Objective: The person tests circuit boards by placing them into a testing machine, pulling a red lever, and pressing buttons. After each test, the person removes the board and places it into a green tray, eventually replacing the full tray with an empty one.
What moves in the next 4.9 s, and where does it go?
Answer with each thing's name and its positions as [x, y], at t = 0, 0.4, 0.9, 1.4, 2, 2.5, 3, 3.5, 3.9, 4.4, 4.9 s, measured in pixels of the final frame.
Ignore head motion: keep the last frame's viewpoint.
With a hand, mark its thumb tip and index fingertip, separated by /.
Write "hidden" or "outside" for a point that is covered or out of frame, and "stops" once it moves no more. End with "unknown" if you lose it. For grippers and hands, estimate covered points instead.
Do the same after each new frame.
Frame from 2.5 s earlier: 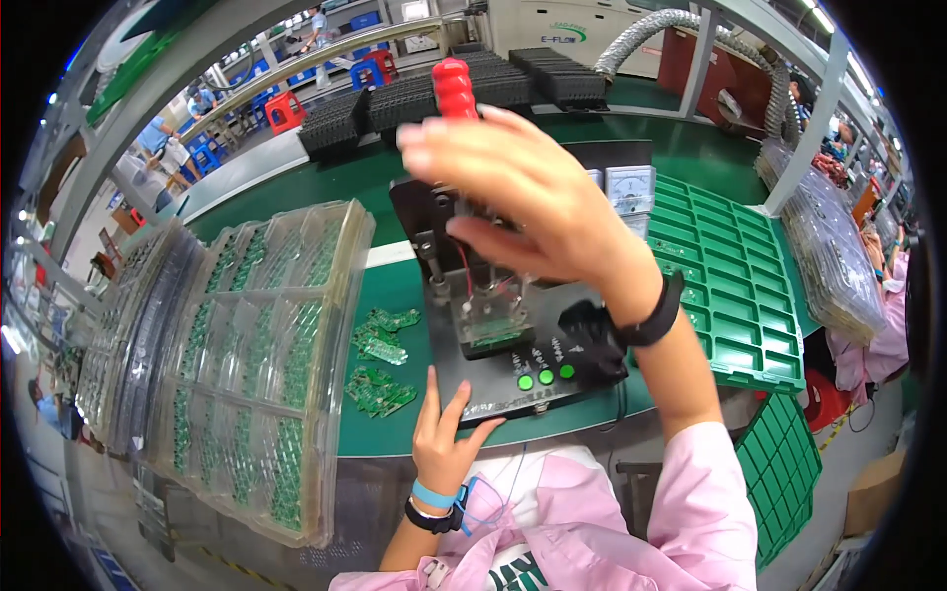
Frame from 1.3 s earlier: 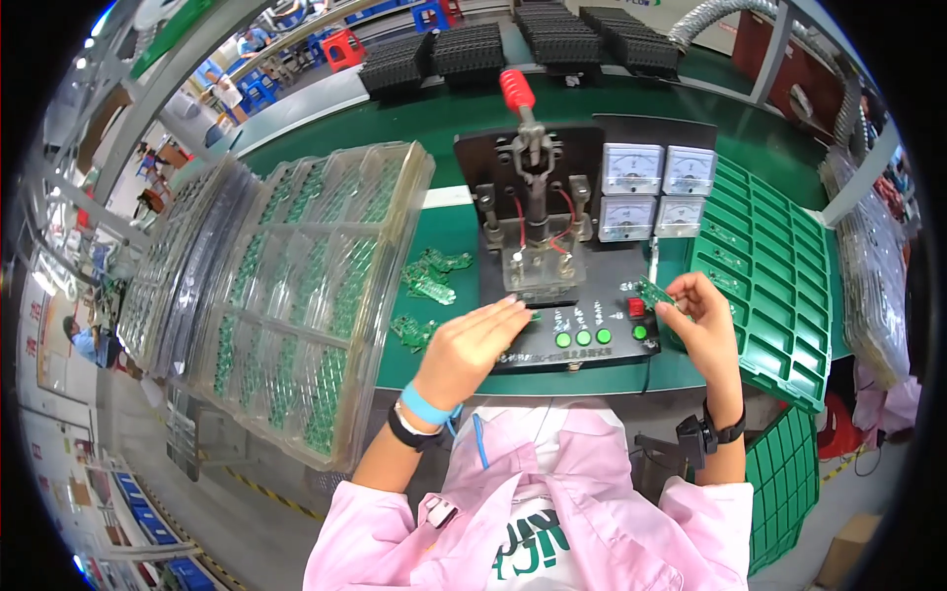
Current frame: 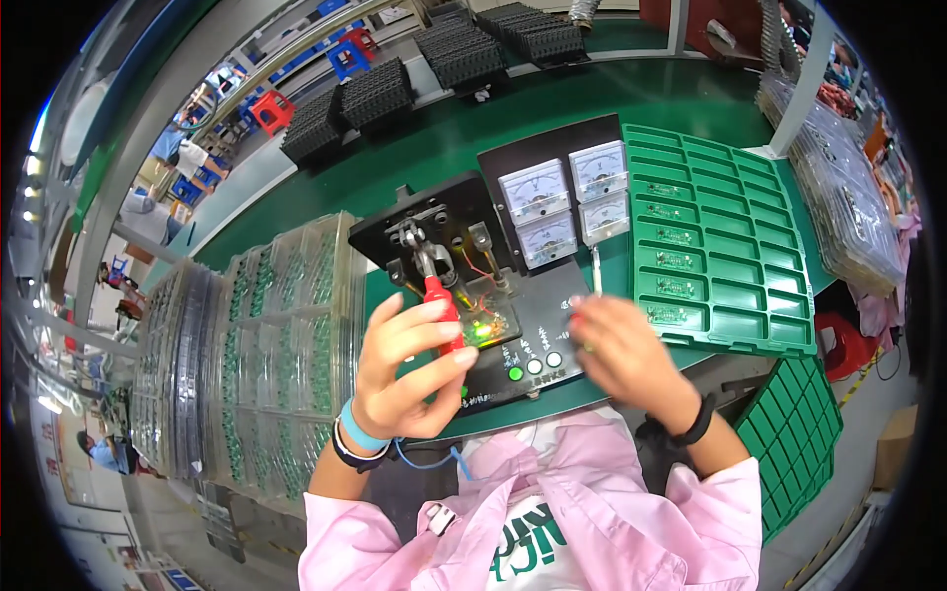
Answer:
red-handled clamp lever: [442, 313] [446, 322] [446, 322] [409, 157] [382, 170] [382, 170] [382, 170] [382, 170] [382, 170] [471, 318] [477, 312]
small green circuit board: [485, 327] [485, 327] [485, 327] [485, 327] [479, 327] [482, 330] [482, 325] [630, 243] [671, 178] [649, 171] [649, 171]
small green circuit board: hidden hidden hidden hidden [408, 319] [419, 354] [482, 345] [493, 327] [491, 327] stops
left hand: [450, 364]/[465, 355] [455, 384]/[439, 347] [471, 392]/[460, 339] [461, 374]/[447, 325] [391, 340]/[391, 332] [401, 365]/[411, 352] [456, 370]/[468, 348] [504, 374]/[499, 338] [499, 376]/[477, 317] [460, 369]/[461, 340] [468, 392]/[448, 329]
right hand: [589, 346]/[576, 324] [549, 401]/[531, 380] [540, 387]/[528, 367] [387, 214]/[372, 133] [510, 326]/[510, 307] [501, 335]/[497, 308] [501, 330]/[505, 307] [652, 231]/[659, 221] [680, 162]/[681, 158] [602, 347]/[594, 321] [551, 396]/[533, 377]

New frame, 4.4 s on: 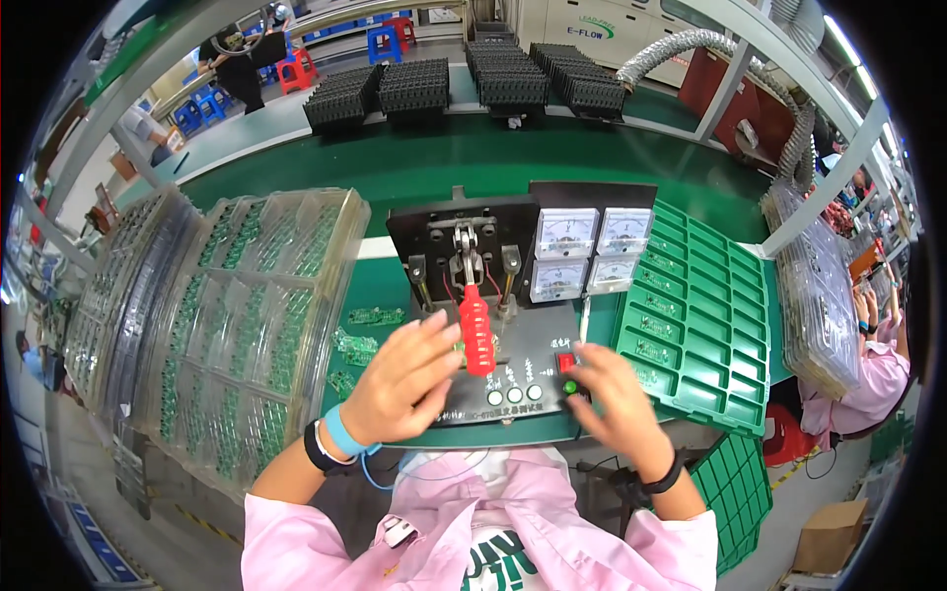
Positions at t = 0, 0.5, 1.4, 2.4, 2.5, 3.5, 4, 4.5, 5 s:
red-handled clamp lever: [476, 332] [471, 329] [499, 139] [453, 161] [453, 161] [453, 161] [453, 161] [453, 161] [455, 325]
small green circuit board: [480, 347] [481, 347] [481, 347] [522, 347] [535, 346] [668, 233] stops
small green circuit board: hidden hidden hidden [363, 318] [363, 314] [474, 338] [487, 348] [487, 348] [477, 346]
left hand: [449, 380]/[465, 351] [441, 404]/[441, 337] [415, 345]/[414, 307] [357, 325]/[362, 305] [356, 324]/[361, 303] [487, 400]/[487, 357] [451, 424]/[462, 385] [433, 396]/[439, 348] [437, 393]/[431, 334]
right hand: [580, 390]/[581, 364] [516, 426]/[506, 403] [450, 175]/[473, 90] [536, 350]/[549, 338] [561, 343]/[571, 332] [526, 190]/[535, 152] [532, 401]/[521, 372] [510, 430]/[507, 409] [467, 358]/[470, 319]

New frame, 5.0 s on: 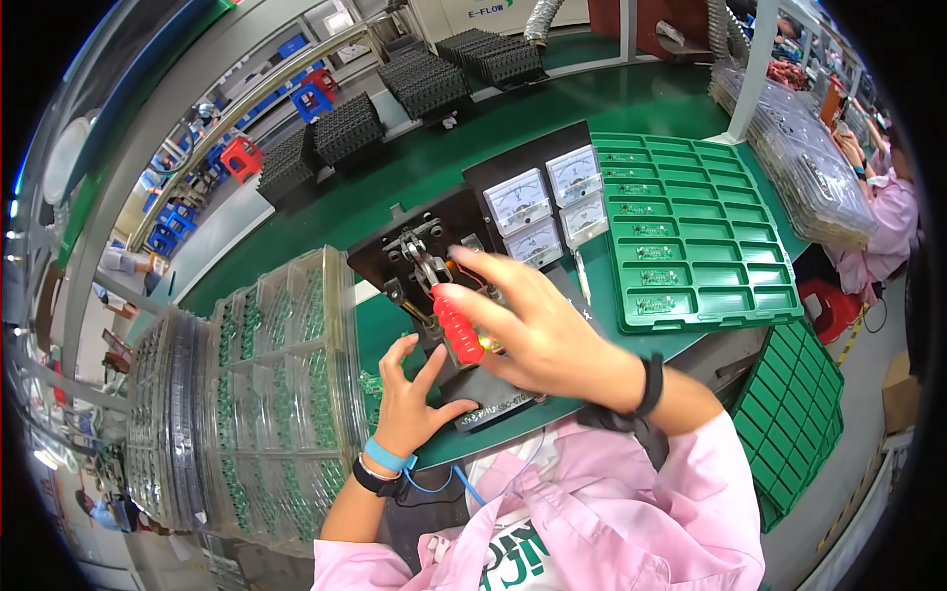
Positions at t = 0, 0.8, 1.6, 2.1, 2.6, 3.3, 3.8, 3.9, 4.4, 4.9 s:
red-handled clamp lever: [457, 328] [384, 186] [384, 186] [384, 186] [440, 308] [450, 329] [462, 329] [417, 275] [391, 182] [391, 182]
small green circuit board: [484, 340] [476, 342] [735, 302] [725, 304] stops
small green circuit board: hidden [403, 348] [474, 338] [476, 339] [490, 338] [490, 338] [490, 338] [490, 338] [492, 338] [547, 296]
small green circuit board: hidden hidden hidden hidden hidden hidden hidden hidden [396, 386] [422, 373]
left hand: [471, 397]/[444, 345] [396, 362]/[394, 343] [505, 382]/[491, 341] [521, 403]/[496, 351] [467, 342]/[462, 299] [468, 411]/[446, 356] [476, 415]/[452, 346] [470, 410]/[438, 341] [399, 389]/[392, 377] [411, 399]/[413, 381]
right hand: [474, 354]/[455, 318] [501, 337]/[505, 323] [743, 305]/[745, 293] [725, 312]/[726, 297] [598, 373]/[588, 361] [552, 403]/[538, 384] [480, 360]/[481, 332] [401, 286]/[405, 225] [522, 321]/[522, 313] [560, 311]/[564, 297]

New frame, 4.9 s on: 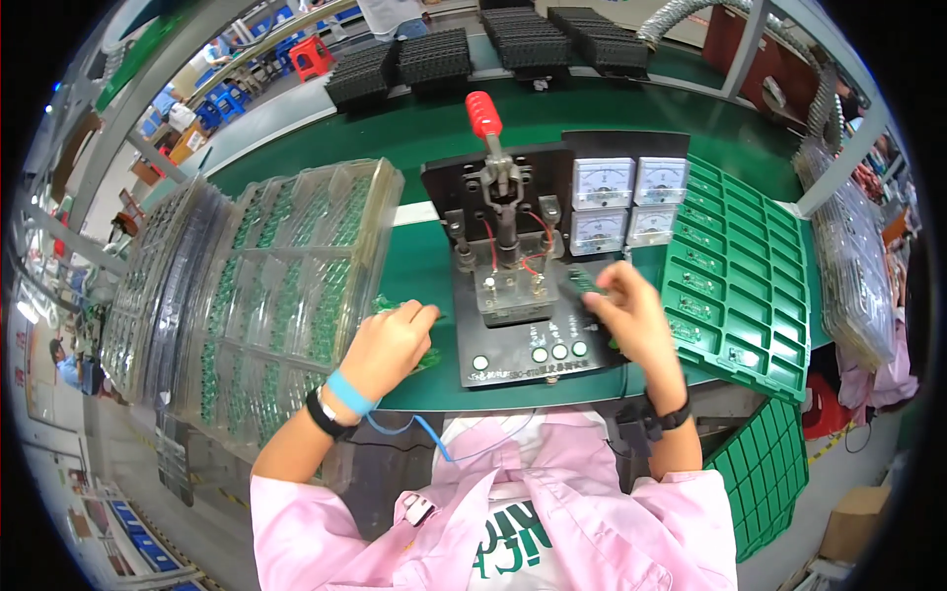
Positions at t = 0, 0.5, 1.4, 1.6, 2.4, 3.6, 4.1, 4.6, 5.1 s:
red-handled clamp lever: [484, 115] [484, 115] [484, 115] [484, 115] [484, 115] [484, 115] [484, 115] [484, 115] [508, 273]
small green circuit board: [584, 282] [753, 331] stops
small green circuit board: [438, 316] [518, 293] [508, 307] [508, 307] [508, 307] [520, 303] [527, 294] [760, 323] [750, 327]
small green circuit board: hidden hidden hidden hidden hidden [496, 344] [518, 315] [515, 305] [515, 305]
left hand: [416, 339]/[424, 321] [515, 339]/[522, 307] [505, 391]/[510, 348] [486, 354]/[490, 309] [487, 369]/[486, 304] [470, 352]/[480, 336] [497, 346]/[510, 321] [540, 365]/[547, 327] [529, 343]/[559, 302]
right hand: [590, 301]/[599, 288] [762, 315]/[769, 301] [544, 355]/[539, 336] [571, 376]/[561, 353] [556, 372]/[554, 352] [534, 312]/[533, 286] [545, 311]/[554, 299] [759, 328]/[764, 319] [759, 326]/[766, 316]

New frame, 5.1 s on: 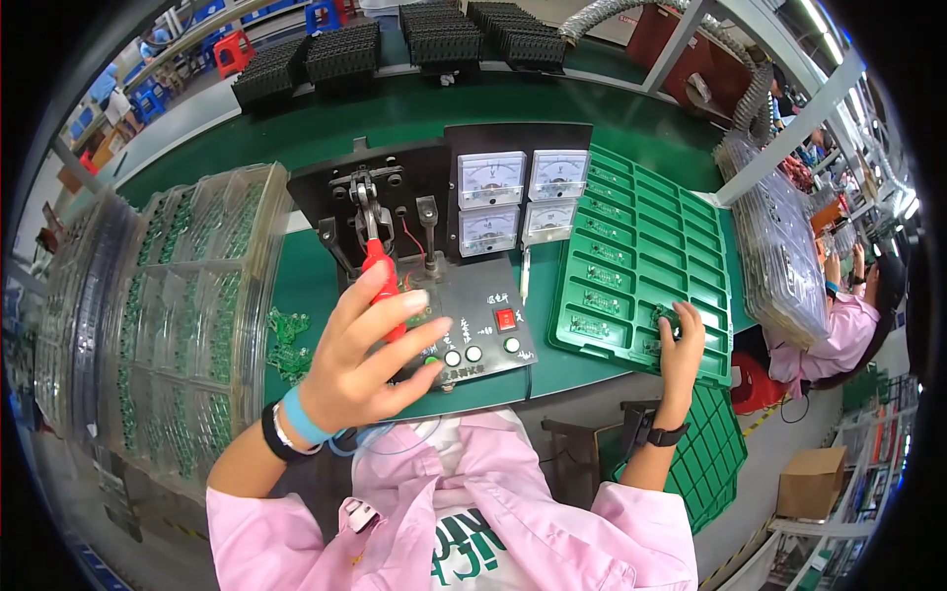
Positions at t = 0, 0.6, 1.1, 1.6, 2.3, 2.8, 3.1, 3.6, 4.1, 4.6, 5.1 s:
red-handled clamp lever: [382, 284] [357, 114] [357, 114] [357, 114] [357, 114] [357, 114] [357, 114] [357, 114] [388, 301] [356, 97] [356, 97]
small green circuit board: [664, 318] [664, 299] stops
small green circuit board: [419, 312] [419, 312] [419, 312] [419, 312] [419, 312] [464, 302] [667, 266] [664, 270] stops
small green circuit board: hidden hidden hidden hidden [290, 328] [287, 326] [310, 311] [396, 310] [417, 310] stops
left hand: [415, 353]/[432, 313] [366, 361]/[369, 326] [371, 369]/[368, 314] [378, 376]/[379, 308] [281, 341]/[293, 325] [280, 335]/[279, 325] [298, 327]/[306, 311] [409, 360]/[421, 322] [386, 385]/[392, 347] [372, 361]/[365, 310] [371, 375]/[368, 298]
right hand: [675, 316]/[682, 306] [667, 287]/[671, 276] [460, 395]/[444, 374] [458, 388]/[446, 355] [458, 295]/[453, 282] [486, 313]/[490, 292] [661, 263]/[667, 255] [589, 235]/[594, 216] [468, 303]/[364, 225] [474, 390]/[471, 361] [456, 388]/[455, 362]

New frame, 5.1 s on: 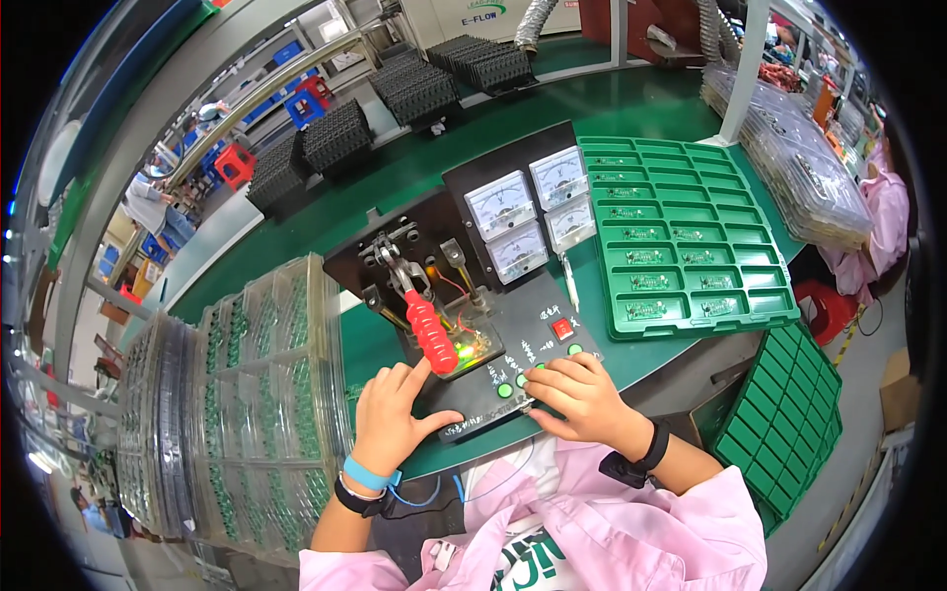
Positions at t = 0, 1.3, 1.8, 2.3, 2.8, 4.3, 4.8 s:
red-handled clamp lever: [431, 334] [431, 334] [431, 334] [431, 334] [431, 334] [431, 298] [438, 301]
small green circuit board: [468, 350] [466, 356] [465, 361] [501, 337] [643, 153] hidden hidden
small green circuit board: hidden [372, 396] [351, 351] [468, 389] [458, 356] [454, 367] [454, 367]
left hand: [454, 423]/[431, 353] [366, 404]/[364, 387] [346, 360]/[346, 348] [450, 414]/[465, 397] [485, 398]/[477, 360] outside unknown
right hand: [536, 412]/[528, 388] [483, 363]/[481, 335] [482, 356]/[482, 331] [503, 347]/[506, 320] [646, 153]/[645, 147] [459, 373]/[435, 381] [455, 378]/[434, 389]

